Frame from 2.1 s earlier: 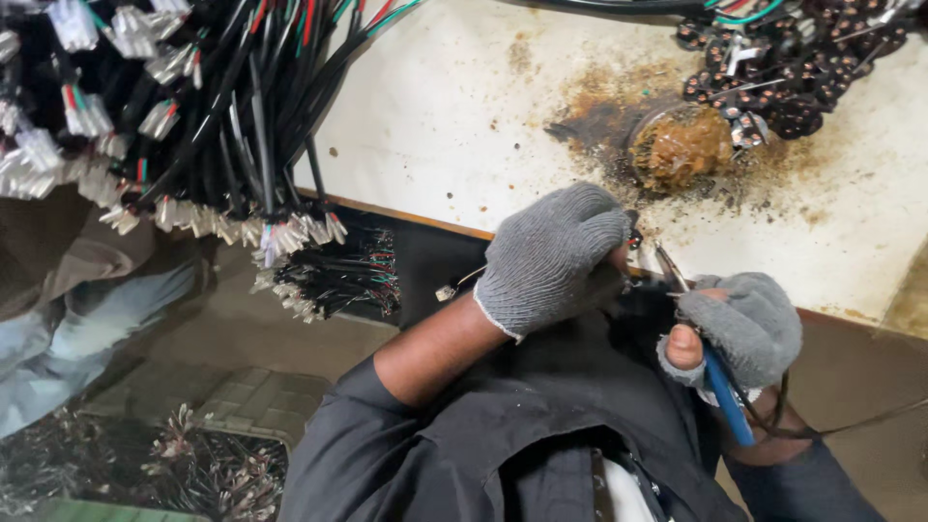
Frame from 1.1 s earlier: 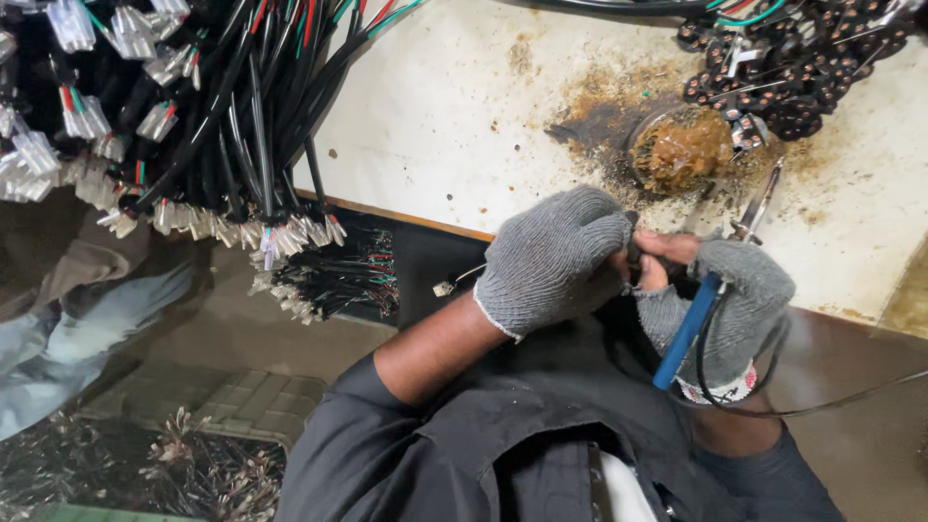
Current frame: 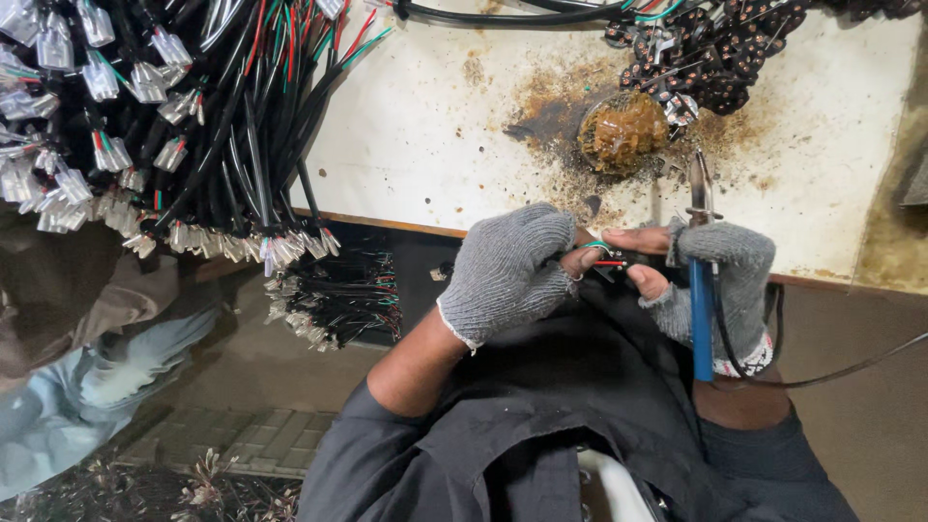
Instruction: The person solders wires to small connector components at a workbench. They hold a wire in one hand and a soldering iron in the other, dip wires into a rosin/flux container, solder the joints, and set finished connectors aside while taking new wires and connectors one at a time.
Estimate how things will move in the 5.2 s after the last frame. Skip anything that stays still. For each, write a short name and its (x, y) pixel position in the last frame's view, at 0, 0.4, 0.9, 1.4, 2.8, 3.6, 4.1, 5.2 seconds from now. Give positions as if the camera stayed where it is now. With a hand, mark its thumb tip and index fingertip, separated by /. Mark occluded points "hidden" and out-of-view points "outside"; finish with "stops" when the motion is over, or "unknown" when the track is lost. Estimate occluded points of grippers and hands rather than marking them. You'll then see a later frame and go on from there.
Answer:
blue-handled soldering iron: (700, 268) (678, 279) (669, 278) (651, 260) (666, 291) (658, 328) (686, 303) (684, 260)
black cable with plug and round connector: (536, 264) (530, 264) (532, 259) (518, 247) (512, 244) stops
left hand: (595, 259)/(580, 248) (592, 250)/(587, 244) (585, 263)/(580, 254) (580, 263)/(570, 240) (575, 261)/(571, 239) (578, 268)/(573, 242) stops
right hand: (634, 267)/(688, 248) (602, 285)/(613, 259) (595, 259)/(611, 237) (589, 243)/(605, 235) (611, 288)/(622, 256) (621, 306)/(616, 291) (634, 287)/(646, 267) (614, 248)/(620, 236)

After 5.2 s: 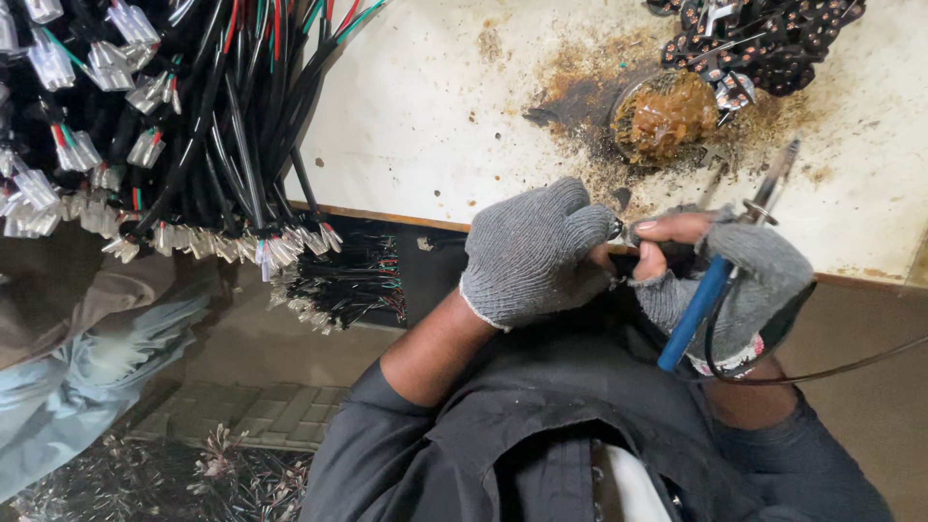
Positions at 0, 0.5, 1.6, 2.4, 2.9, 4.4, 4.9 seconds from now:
blue-handled soldering iron: (725, 261) (719, 260) (819, 236) (749, 256) (748, 269) (707, 223) (775, 267)
black cable with plug and round connector: (529, 241) (532, 237) outside hidden hidden hidden hidden
black cable with red and green wires: hidden hidden hidden hidden hidden (247, 134) (581, 282)
small round black connector: hidden hidden hidden hidden (634, 240) (623, 199) (625, 202)
left hand: (603, 265)/(592, 241) (605, 269)/(595, 241) outside (612, 264)/(649, 226) (612, 259)/(607, 227) (280, 160)/(217, 138) (537, 320)/(536, 295)
right hand: (646, 245)/(652, 232) (641, 233)/(645, 209) (705, 210)/(737, 195) (650, 252)/(729, 230) (662, 276)/(717, 250) (621, 216)/(659, 216) (656, 254)/(726, 230)

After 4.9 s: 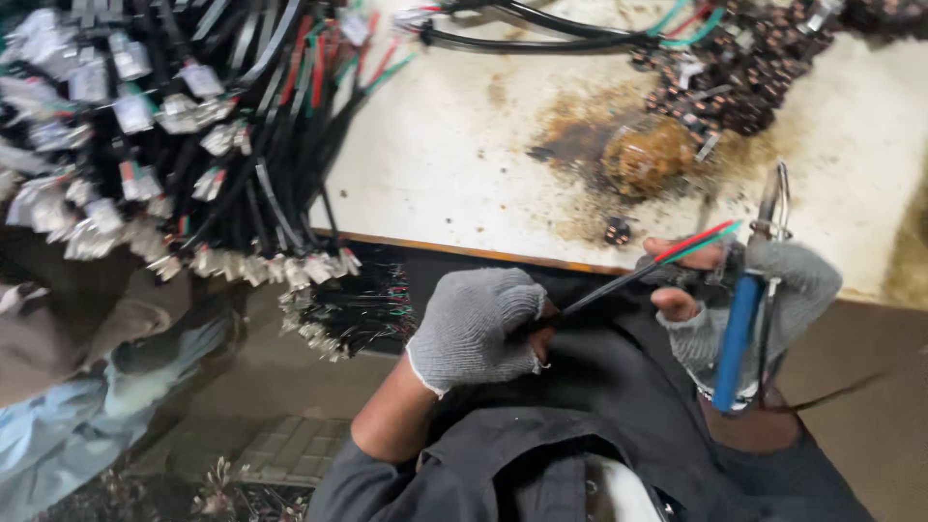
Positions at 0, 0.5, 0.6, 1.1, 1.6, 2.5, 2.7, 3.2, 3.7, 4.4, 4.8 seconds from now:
blue-handled soldering iron: (751, 287) (730, 317) (745, 318) (725, 278) (723, 269) (710, 257) (704, 258) (686, 257) (720, 296) (684, 349) (661, 341)
black cable with red and green wires: (580, 304) (570, 328) (577, 324) (557, 294) (546, 280) (529, 175) (533, 179) (529, 180) (540, 264) stops
left hand: (540, 341)/(539, 317) (634, 329)/(637, 292) (635, 329)/(636, 306) (607, 288)/(602, 276) (609, 281)/(590, 274) (601, 170)/(566, 162) (605, 175)/(570, 163) (599, 175)/(574, 162) (599, 267)/(578, 255) (597, 276)/(585, 249) (597, 279)/(588, 250)
right hand: (646, 276)/(707, 255) (629, 311)/(634, 300) (638, 314)/(650, 304) (636, 283)/(711, 252) (625, 274)/(628, 265) (632, 237)/(655, 244) (632, 242)/(667, 240) (612, 248)/(644, 237) (656, 312)/(669, 274) (653, 330)/(649, 309) (641, 337)/(639, 320)

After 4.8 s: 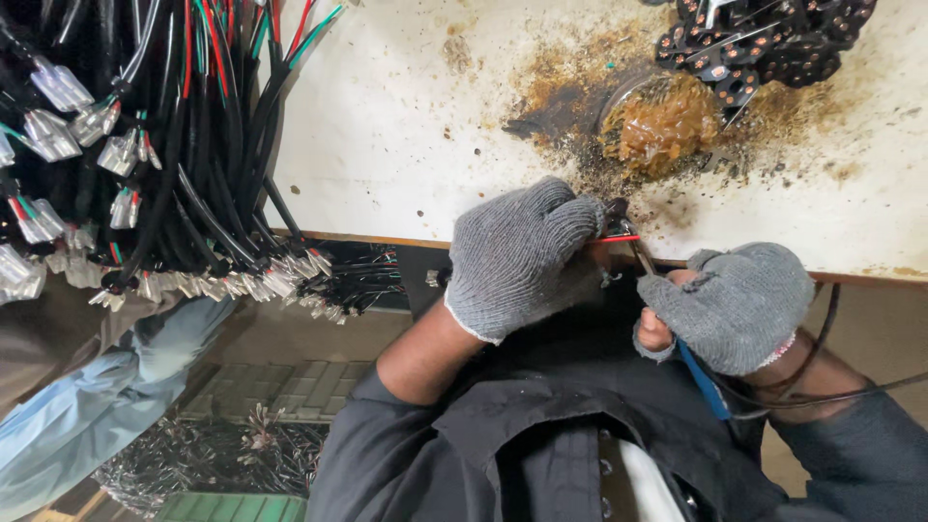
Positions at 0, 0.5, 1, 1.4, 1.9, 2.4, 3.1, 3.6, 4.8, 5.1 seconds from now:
blue-handled soldering iron: (673, 316) (695, 321) (678, 314) (697, 319) (694, 310) (748, 292) (750, 246) (742, 261) (753, 286) (851, 242)
black cable with red and green wires: (529, 248) (529, 249) (532, 249) (530, 248) (529, 247) (530, 247) (531, 252) (536, 264) (539, 275) (499, 177)
small round black connector: (616, 215) (616, 215) (616, 215) (616, 215) (616, 215) (616, 215) (620, 233) (637, 247) (615, 215) (556, 77)
left hand: (599, 262)/(587, 233) (602, 259)/(598, 219) (602, 256)/(593, 225) (603, 252)/(597, 222) (601, 251)/(604, 212) (601, 244)/(598, 216) (610, 269)/(601, 230) (614, 279)/(603, 257) (624, 300)/(609, 286) (576, 162)/(548, 167)
right hand: (650, 311)/(648, 294) (668, 306)/(661, 277) (649, 311)/(649, 290) (660, 299)/(668, 278) (655, 284)/(655, 266) (687, 308)/(684, 283) (631, 248)/(729, 214) (631, 256)/(658, 261) (633, 301)/(722, 259) (713, 216)/(841, 202)

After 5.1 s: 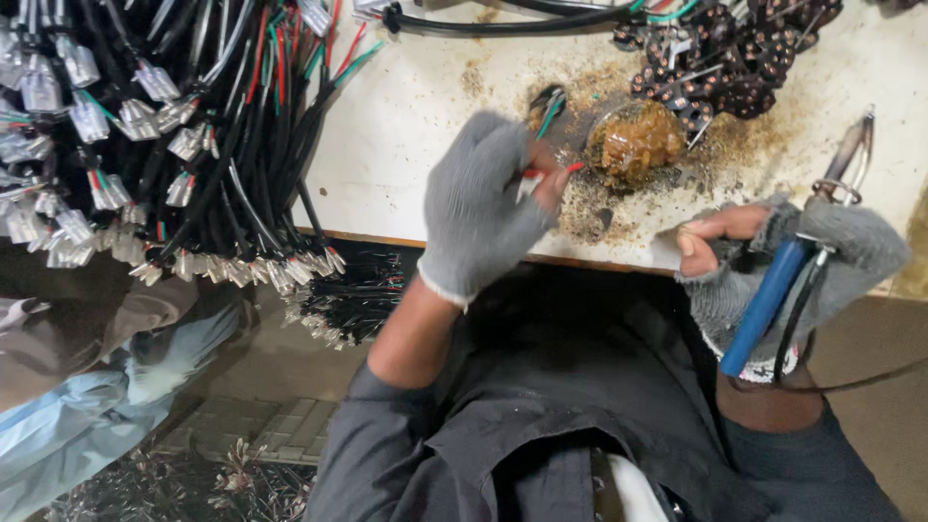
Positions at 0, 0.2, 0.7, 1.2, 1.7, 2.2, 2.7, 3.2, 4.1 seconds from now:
blue-handled soldering iron: (798, 249) (775, 253) (758, 257) (731, 267) (684, 283) (681, 269) (675, 274) (689, 338) (686, 340)
black cable with red and green wires: (500, 186) (504, 159) (519, 159) (512, 259) (542, 303) (530, 269) stops
small round black connector: (550, 101) (565, 82) (573, 82) (596, 215) (622, 293) (608, 244) stops
left hand: (566, 176)/(542, 177) (578, 154)/(557, 151) (585, 158)/(568, 155) (574, 291)/(552, 274) (597, 344)/(581, 326) (596, 274)/(586, 254) (599, 268)/(586, 248) (604, 263)/(589, 247) (603, 263)/(593, 244)
right hand: (683, 229)/(787, 217) (654, 230)/(744, 214) (651, 242)/(721, 229) (633, 263)/(689, 241) (624, 276)/(625, 257) (616, 269)/(623, 237) (618, 275)/(630, 244) (651, 322)/(653, 301) (653, 326)/(652, 311)

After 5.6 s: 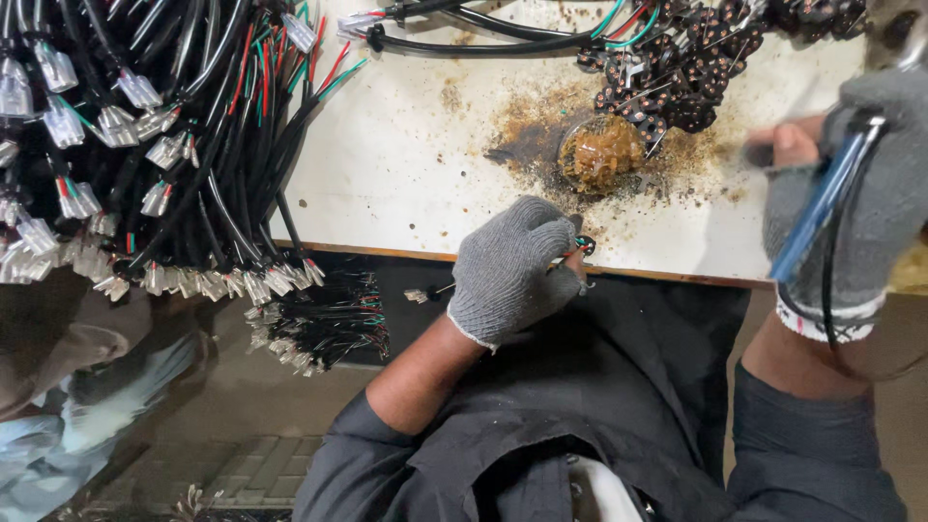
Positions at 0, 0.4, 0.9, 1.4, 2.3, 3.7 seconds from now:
blue-handled soldering iron: (844, 162) (797, 132) (807, 167) (830, 244) (680, 271) (672, 289)
small round black connector: (584, 245) (584, 245) (582, 245) (583, 245) (584, 245) (608, 258)
small round black connector: hidden hidden (711, 148) (657, 230) stops
small round black connector: hidden hidden (689, 137) (667, 180) stops
small round black connector: hidden hidden (715, 142) (690, 200) stops
left hand: (576, 253)/(567, 250) (577, 255)/(566, 251) (578, 254)/(564, 251) (574, 254)/(566, 248) (573, 253)/(565, 248) (574, 287)/(574, 241)
right hand: (784, 135)/(834, 86) (707, 130)/(721, 133) (706, 166)/(748, 164) (722, 222)/(822, 217) (623, 257)/(635, 253) (630, 274)/(614, 238)

